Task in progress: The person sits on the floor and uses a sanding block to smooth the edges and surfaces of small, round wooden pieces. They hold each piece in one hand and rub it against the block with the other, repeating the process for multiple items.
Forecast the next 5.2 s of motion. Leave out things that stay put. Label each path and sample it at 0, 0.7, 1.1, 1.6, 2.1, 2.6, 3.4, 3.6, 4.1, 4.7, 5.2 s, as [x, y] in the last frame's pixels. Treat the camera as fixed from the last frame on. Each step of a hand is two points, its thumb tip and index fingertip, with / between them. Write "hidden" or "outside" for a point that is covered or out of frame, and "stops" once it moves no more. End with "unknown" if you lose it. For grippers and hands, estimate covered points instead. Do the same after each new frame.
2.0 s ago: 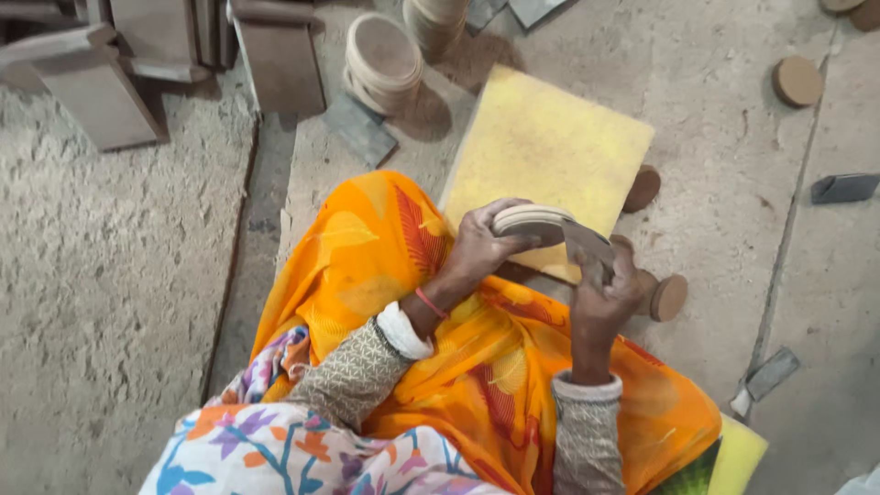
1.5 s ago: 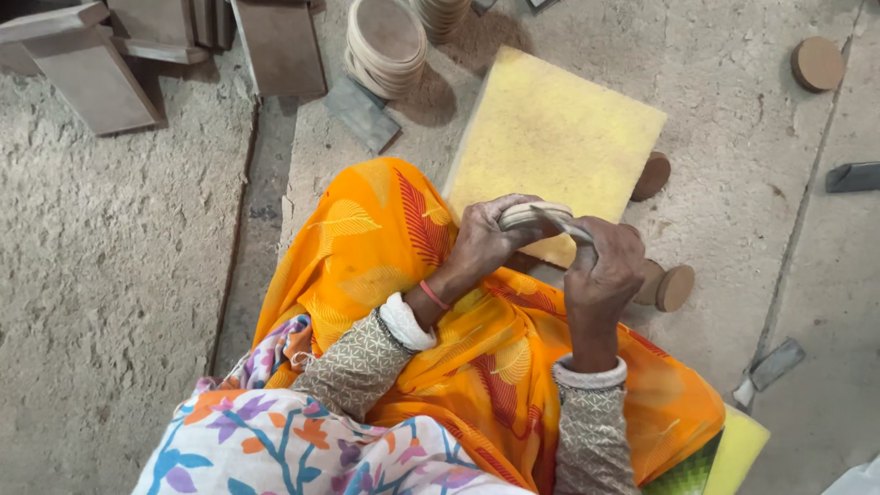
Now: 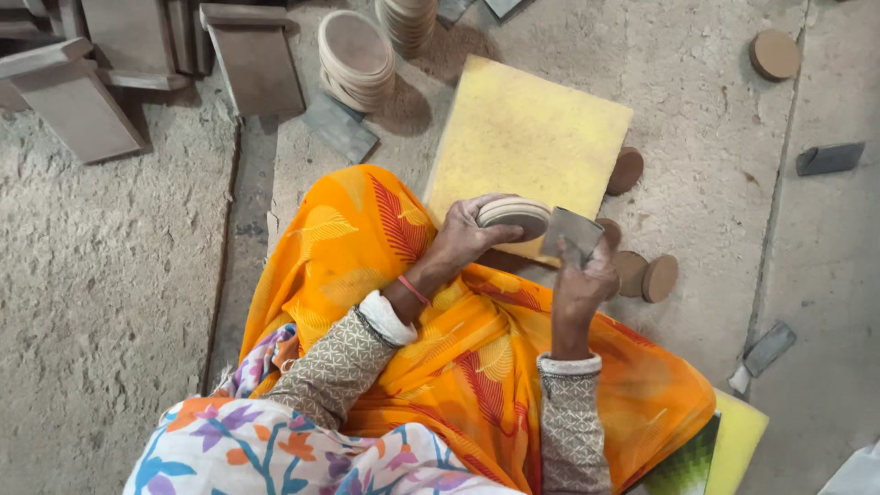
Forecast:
pale-edged oval wooden piece: [514, 219] [509, 217] [512, 227] [503, 206] [507, 201] [476, 155] [343, 42] [345, 37] stops
grey sanding block: [572, 237] [571, 236] [551, 231] [549, 244] [549, 233] [514, 252] [611, 289] [611, 289] [614, 287] [679, 284] [653, 265]
left hand: [517, 234]/[521, 208] [514, 231]/[516, 200] [522, 240]/[527, 218] [496, 199]/[500, 180] [493, 196]/[498, 181] [452, 151]/[462, 136] [331, 47]/[323, 31] [318, 35]/[325, 36] [319, 17]/[344, 1] [514, 162]/[522, 135] [599, 203]/[622, 173]
right hand: [564, 241]/[583, 228] [561, 238]/[574, 229] [553, 230]/[555, 224] [538, 241]/[552, 229] [537, 233]/[551, 221] [507, 256]/[532, 244] [610, 289]/[615, 275] [614, 287]/[616, 276] [617, 287]/[621, 269] [692, 275]/[688, 271] [651, 271]/[653, 264]

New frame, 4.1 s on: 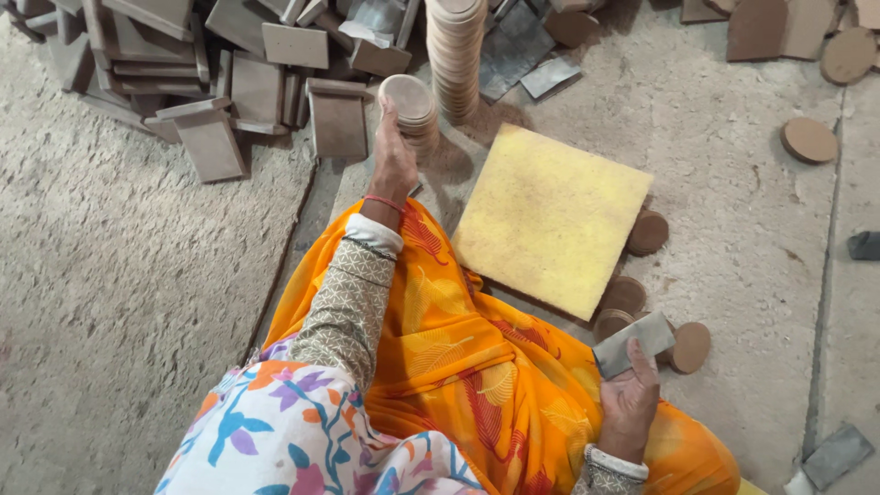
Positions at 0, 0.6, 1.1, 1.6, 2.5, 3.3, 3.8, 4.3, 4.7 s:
grey sanding block: [634, 345] [714, 359] [681, 331] [697, 300] [529, 245] [530, 236] [509, 249] [504, 253] [503, 242]
brown oval wooden piece: [646, 232] [646, 232] [645, 231] [643, 229] [522, 226] [536, 229] [533, 221] [527, 221] [513, 228]
left hand: [382, 83]/[405, 76] [531, 207]/[539, 184] [628, 266]/[653, 240] [651, 245]/[676, 218] [519, 192]/[555, 221] [536, 193]/[578, 203] [526, 189]/[569, 200] [521, 181]/[557, 176] [511, 190]/[551, 194]
right hand: [635, 343]/[642, 328] [728, 350]/[726, 346] [677, 336]/[681, 331] [698, 303]/[700, 294] [512, 278]/[529, 242] [498, 258]/[530, 216] [470, 274]/[511, 238] [466, 270]/[507, 233] [471, 257]/[520, 219]

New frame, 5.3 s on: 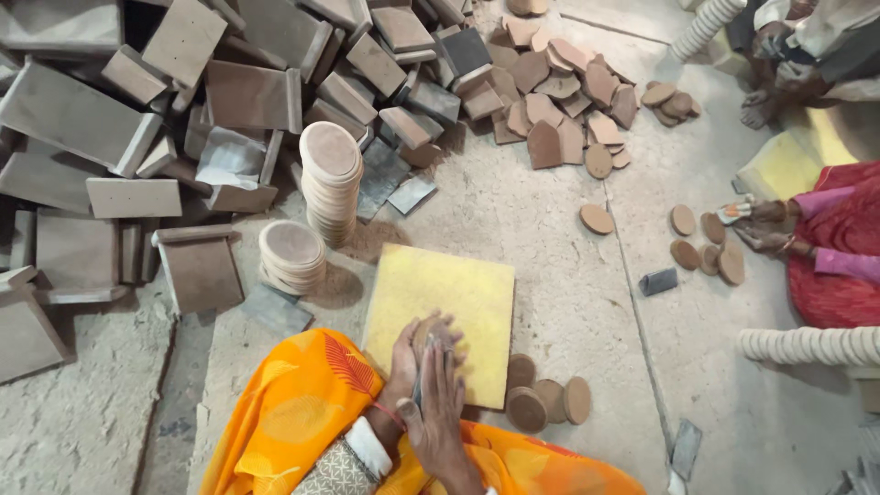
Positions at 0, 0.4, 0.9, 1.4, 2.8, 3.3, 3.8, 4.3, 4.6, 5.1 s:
grey sanding block: [430, 364] [442, 334] [449, 322] [451, 312] [436, 364] [448, 341] [444, 342] [443, 337] [449, 312] [443, 317]
left hand: [414, 311]/[442, 302] [419, 310]/[448, 300] [424, 313]/[446, 305] [432, 313]/[461, 300] [438, 311]/[458, 304] [431, 311]/[454, 305] [418, 308]/[434, 300] [418, 311]/[434, 298] [444, 310]/[466, 309] [444, 309]/[465, 307]
right hand: [406, 391]/[432, 344] [427, 343]/[444, 308] [433, 329]/[446, 294] [432, 322]/[447, 288] [424, 383]/[446, 338] [432, 375]/[455, 337] [431, 378]/[449, 340] [433, 370]/[449, 335] [439, 348]/[452, 316] [432, 350]/[447, 316]

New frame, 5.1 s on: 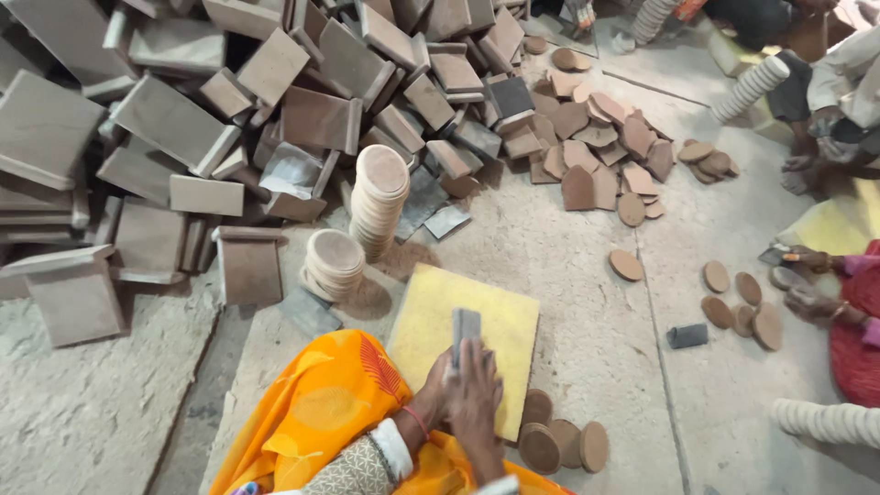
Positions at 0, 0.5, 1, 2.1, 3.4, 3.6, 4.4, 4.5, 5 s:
grey sanding block: [466, 340] [466, 339] [459, 344] [462, 372] [451, 389] [480, 351] [445, 375] [446, 392] [443, 393]
left hand: [468, 331]/[488, 331] [469, 326]/[492, 329] [459, 335]/[478, 335] [454, 333]/[482, 335] [453, 328]/[480, 329] [470, 338]/[492, 337] [446, 333]/[474, 334] [452, 333]/[478, 333] [454, 331]/[479, 334]
right hand: [452, 370]/[469, 340] [451, 372]/[467, 342] [442, 379]/[458, 347] [452, 404]/[455, 361] [500, 377]/[495, 356] [452, 344]/[469, 310] [431, 396]/[447, 360] [428, 413]/[448, 376] [424, 417]/[446, 379]

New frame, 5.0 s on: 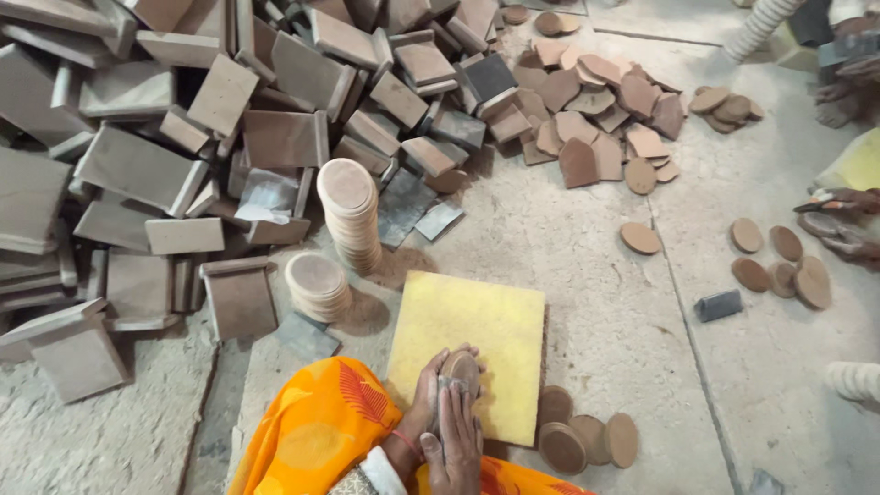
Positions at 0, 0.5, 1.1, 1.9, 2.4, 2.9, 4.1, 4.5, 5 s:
grey sanding block: [448, 404] [448, 406] [515, 377] [487, 385] [489, 389] [498, 392] [483, 394] [484, 388] [480, 396]
brown oval wooden piece: [459, 375] [456, 376] [480, 374] [475, 390] [477, 396] [487, 398] hidden [475, 395] hidden
left hand: [452, 339]/[479, 338] [452, 335]/[480, 337] [494, 364]/[491, 351] [489, 379]/[493, 383] [492, 395]/[495, 398] [495, 402]/[508, 390] [492, 384]/[490, 389] [489, 390]/[495, 386] [491, 381]/[494, 396]
right hand: [431, 432]/[451, 389] [428, 422]/[450, 382] [512, 392]/[520, 365] [484, 407]/[494, 358] [482, 409]/[497, 365] [499, 410]/[510, 366] [470, 434]/[479, 380] [489, 416]/[497, 372] [475, 424]/[490, 373]

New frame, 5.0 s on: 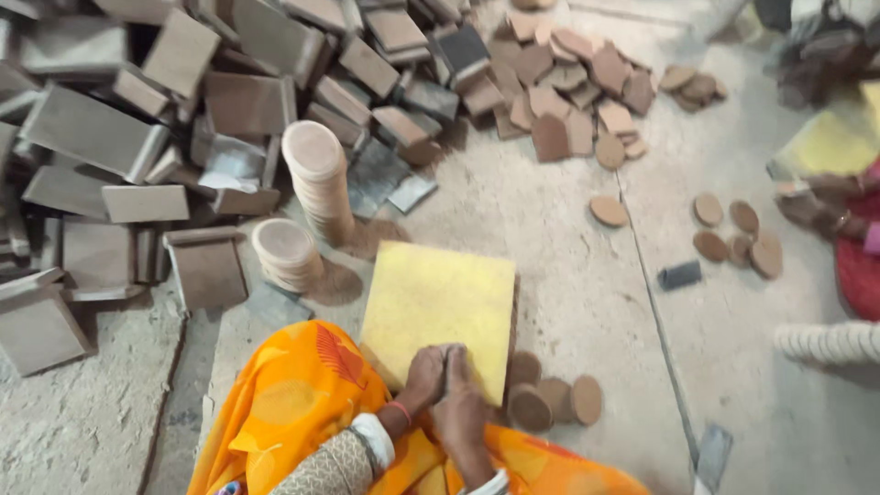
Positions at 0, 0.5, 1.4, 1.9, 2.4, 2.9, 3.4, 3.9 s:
grey sanding block: [451, 360] [456, 363] [454, 368] [450, 366] [501, 384] [469, 338] stops
brown oval wooden piece: hidden hidden hidden hidden [469, 384] [459, 369] stops
brown oval wooden piece: [586, 399] [586, 399] [586, 399] [586, 399] [586, 399] [583, 389] [558, 389] [772, 253]
left hand: [462, 346]/[465, 360] [471, 349]/[471, 353] [469, 352]/[475, 363] [466, 355]/[467, 362] [471, 400]/[488, 379] [468, 382]/[479, 362] stops
right hand: [446, 387]/[461, 338] [444, 401]/[460, 349] [439, 397]/[460, 347] [444, 395]/[453, 349] [488, 397]/[488, 370] [569, 370]/[602, 369] [557, 375]/[566, 374] [743, 357]/[723, 344]

